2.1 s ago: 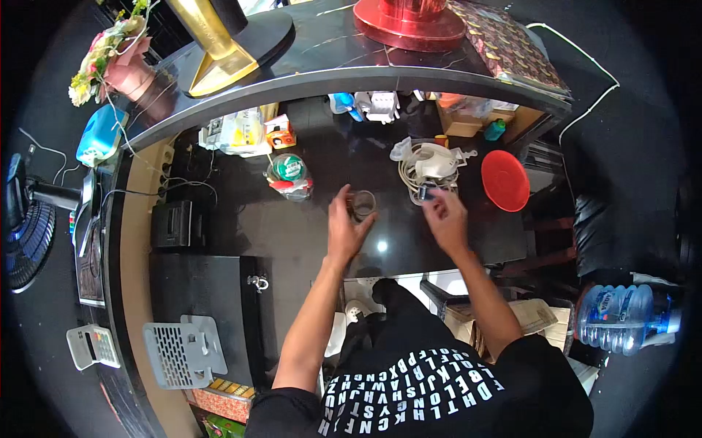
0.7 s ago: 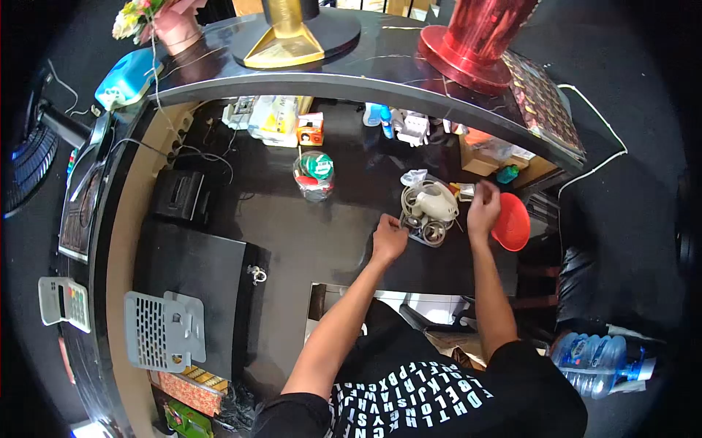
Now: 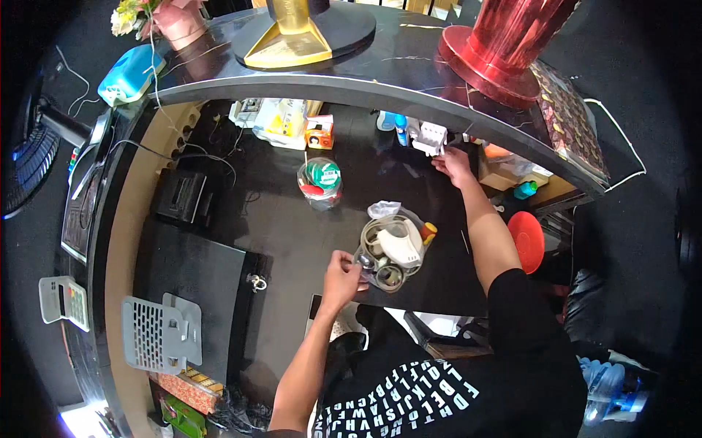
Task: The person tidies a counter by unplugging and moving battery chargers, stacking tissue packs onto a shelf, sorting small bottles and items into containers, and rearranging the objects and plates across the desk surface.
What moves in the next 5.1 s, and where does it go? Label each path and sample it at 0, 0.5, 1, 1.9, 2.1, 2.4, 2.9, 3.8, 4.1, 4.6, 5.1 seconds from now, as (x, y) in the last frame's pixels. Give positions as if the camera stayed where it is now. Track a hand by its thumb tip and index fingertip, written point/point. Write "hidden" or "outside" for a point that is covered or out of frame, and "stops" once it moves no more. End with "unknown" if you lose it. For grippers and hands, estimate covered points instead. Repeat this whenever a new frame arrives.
clear plastic tub of white cables and chargers: (391, 250) (351, 251) (314, 247) stops
black organizer with white items: (428, 138) (431, 156) (433, 207) (430, 247) stops
small bottle with blue cap: (401, 129) (404, 146) (405, 205) (396, 249) stops
bundle of tape ring, brown jar and green-capped item: hidden (462, 149) (462, 149) (465, 153) (459, 144) (462, 141) (421, 161) (457, 211) (439, 240) (431, 241) (433, 239)
small tape roll: (389, 277) (352, 280) (322, 278) stops
left hand: (359, 263)/(354, 260) (318, 275)/(312, 270) (292, 280)/(284, 275) (418, 289)/(391, 250) (418, 292)/(393, 253) (409, 300)/(384, 261) (326, 272)/(317, 261) (437, 244)/(441, 206) (413, 251)/(407, 211) (411, 275)/(397, 213) (393, 276)/(360, 231)
right hand: (439, 150)/(435, 150) (444, 174)/(439, 177) (446, 226)/(441, 231) (464, 163)/(480, 148) (446, 143)/(464, 140) (452, 141)/(466, 140) (429, 171)/(431, 142) (451, 239)/(467, 210) (430, 267)/(451, 242) (416, 277)/(451, 236) (433, 147)/(440, 139)

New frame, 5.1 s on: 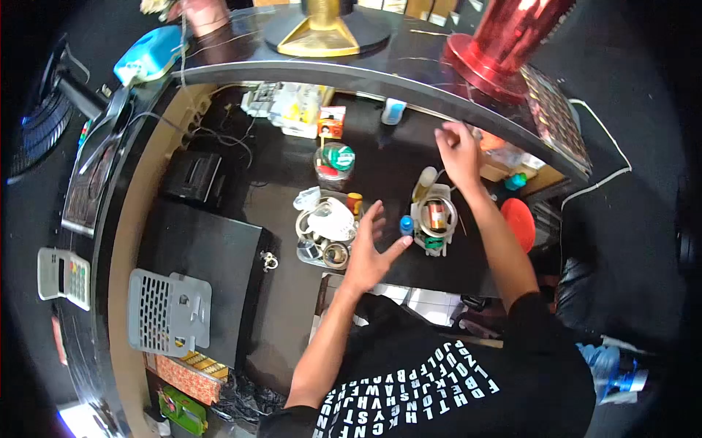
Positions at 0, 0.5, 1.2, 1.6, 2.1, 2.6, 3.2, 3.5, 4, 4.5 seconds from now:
white and blue bottle with pink cap: (393, 112) (391, 111) (393, 137) (413, 160) stops
clear cup with black cable: hidden hidden (380, 107) (395, 131) (403, 135) (417, 122) (418, 125) (416, 121) (410, 123) (409, 126)
left hand: (407, 242)/(377, 204) (354, 258)/(330, 235) (346, 228)/(333, 210) (367, 139)/(365, 126) (390, 104)/(388, 104) (413, 124)/(410, 126) (408, 116)/(401, 106) (414, 132)/(412, 123) (408, 133)/(407, 130) (396, 134)/(396, 119)
right hand: (439, 133)/(445, 127) (387, 93)/(397, 83) (395, 116)/(400, 114) (415, 143)/(418, 135) (416, 141)/(419, 134) (418, 138)/(424, 118) (416, 138)/(422, 117) (418, 142)/(419, 121) (418, 142)/(422, 116) (417, 140)/(424, 118)

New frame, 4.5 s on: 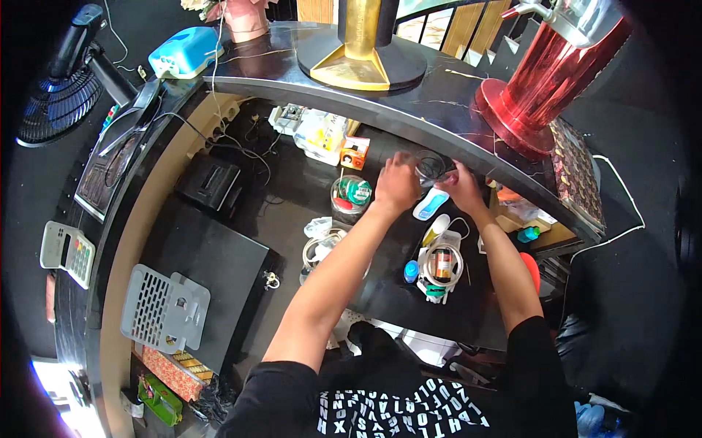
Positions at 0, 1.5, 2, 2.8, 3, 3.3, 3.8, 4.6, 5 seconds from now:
white and blue bottle with pink cap: (431, 203) (396, 224) (397, 223) (342, 303) (334, 317) (318, 326) (327, 326) (339, 327) (343, 337)
clear cup with black cable: (430, 171) (392, 148) (384, 141) (371, 132) stops
clear jar with green and red contents: (351, 196) (351, 196) (351, 196) (349, 196) (351, 195) (391, 170) (393, 145) stops
left hand: (416, 177)/(418, 161) (399, 229)/(391, 216) (401, 228)/(392, 214) (353, 311)/(341, 293) (344, 325)/(330, 307) (326, 334)/(313, 319) (335, 335)/(321, 319) (344, 335)/(335, 318) (346, 345)/(339, 327)
right hand: (436, 184)/(447, 162) (400, 145)/(405, 123) (388, 122)/(392, 103) (356, 220)/(352, 171) (355, 213)/(355, 174) (391, 181)/(399, 155) (390, 136)/(394, 130) (448, 209)/(455, 190) (431, 311)/(454, 286)

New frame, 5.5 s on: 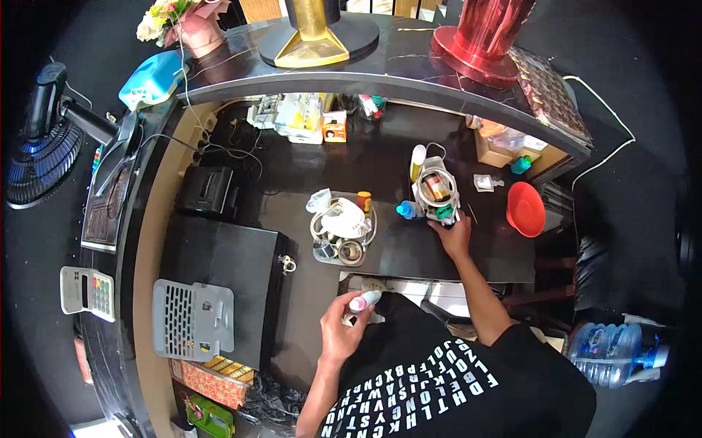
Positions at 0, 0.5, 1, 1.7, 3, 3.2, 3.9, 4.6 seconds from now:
clear plastic tub of white cables and chargers: (342, 229) (342, 229) (342, 229) (342, 229) (342, 229) (342, 229) (346, 218) (362, 174)
black organizer with white items: (437, 197) (418, 146) (410, 132) (408, 127) (411, 118) stops
small bottle with blue cap: (408, 209) (387, 148) (380, 129) (378, 126) (381, 118) stops
bundle of tape ring, brown jar and green-capped item: (437, 187) (416, 133) (409, 118) (407, 117) (411, 113) stops
white and blue bottle with pink cap: (364, 301) (373, 288) (381, 268) (377, 271) (415, 171) (442, 155) (420, 158) (397, 138)
small tape roll: (351, 253) (351, 253) (351, 253) (351, 253) hidden hidden (354, 242) (369, 194)
left hand: (370, 309)/(359, 294) (379, 296)/(367, 283) (388, 277)/(376, 263) (386, 279)/(372, 265) (410, 185)/(395, 153) (371, 221)/(327, 193) (369, 248)/(311, 237) (382, 202)/(337, 184)
right hand: (431, 223)/(447, 211) (411, 171)/(430, 160) (405, 151)/(425, 137) (414, 148)/(425, 134) (413, 185)/(414, 171) (435, 165)/(439, 157) (417, 169)/(418, 159) (404, 147)/(403, 131)

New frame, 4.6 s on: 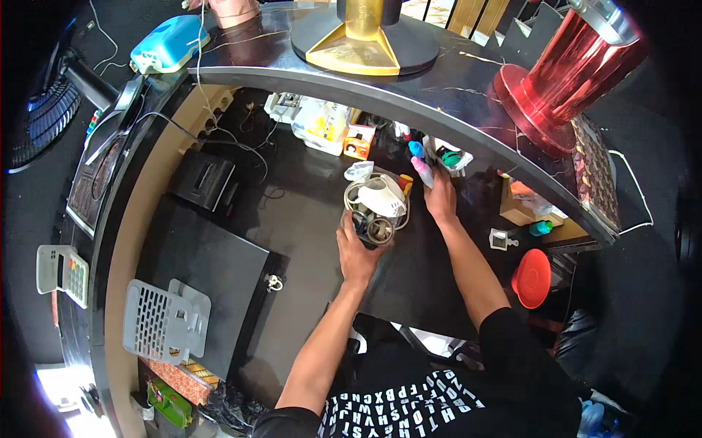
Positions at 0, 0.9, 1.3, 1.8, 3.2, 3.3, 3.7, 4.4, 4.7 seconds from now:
clear plastic tub of white cables and chargers: (376, 206) (418, 244) (469, 224) (483, 198) (480, 176) stops
black organizer with white items: (450, 158) (450, 158) (450, 158) (450, 158) (462, 158) (465, 157) (457, 150) stops
small bottle with blue cap: (416, 149) (416, 149) (416, 149) (416, 149) (416, 149) (416, 149) (412, 150) (391, 129) (387, 131)
white and blue bottle with pink cap: (423, 171) (475, 252) (491, 258) (495, 227) (495, 191) (494, 188) (496, 219) (467, 221) (421, 163)
small tape roll: (380, 231) (415, 273) (464, 248) (479, 214) hidden hidden (488, 179) stops
left hand: (390, 243)/(346, 212) (415, 283)/(392, 247) (465, 264)/(446, 219) (475, 231)/(461, 188) (439, 193)/(442, 164) (438, 194)/(441, 166) (416, 160)/(398, 149) (400, 134)/(390, 127) (386, 137)/(382, 123)
right hand: (428, 183)/(432, 165) (462, 248)/(462, 250) (487, 250)/(487, 242) (490, 218)/(491, 217) (480, 192)/(496, 188) (480, 186)/(495, 183) (490, 207)/(503, 205) (463, 214)/(467, 207) (415, 168)/(424, 155)

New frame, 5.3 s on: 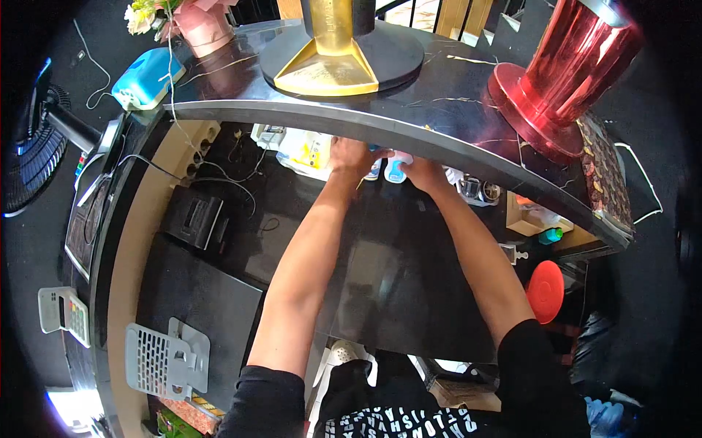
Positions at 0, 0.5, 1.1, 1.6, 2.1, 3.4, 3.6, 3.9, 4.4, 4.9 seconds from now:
bundle of tape ring, brown jar and green-capped item: (447, 175) (447, 175) (447, 175) (447, 175) (447, 175) (447, 175) (447, 175) (447, 175) (427, 164) (421, 166)
left hand: (387, 152)/(369, 130) (358, 168)/(360, 149) (357, 165)/(359, 144) (359, 163)/(361, 143) (353, 169)/(360, 145) (380, 158)/(379, 132) (382, 159)/(369, 125) (419, 261)/(416, 241) (427, 184)/(418, 185) (419, 176)/(417, 183)
right hand: (398, 165)/(404, 143) (393, 161)/(396, 144) (388, 156)/(393, 139) (389, 159)/(395, 141) (374, 157)/(378, 141) (456, 260)/(462, 249) (467, 289)/(472, 282) (478, 248)/(483, 240) (476, 207)/(480, 207) (474, 206)/(480, 204)

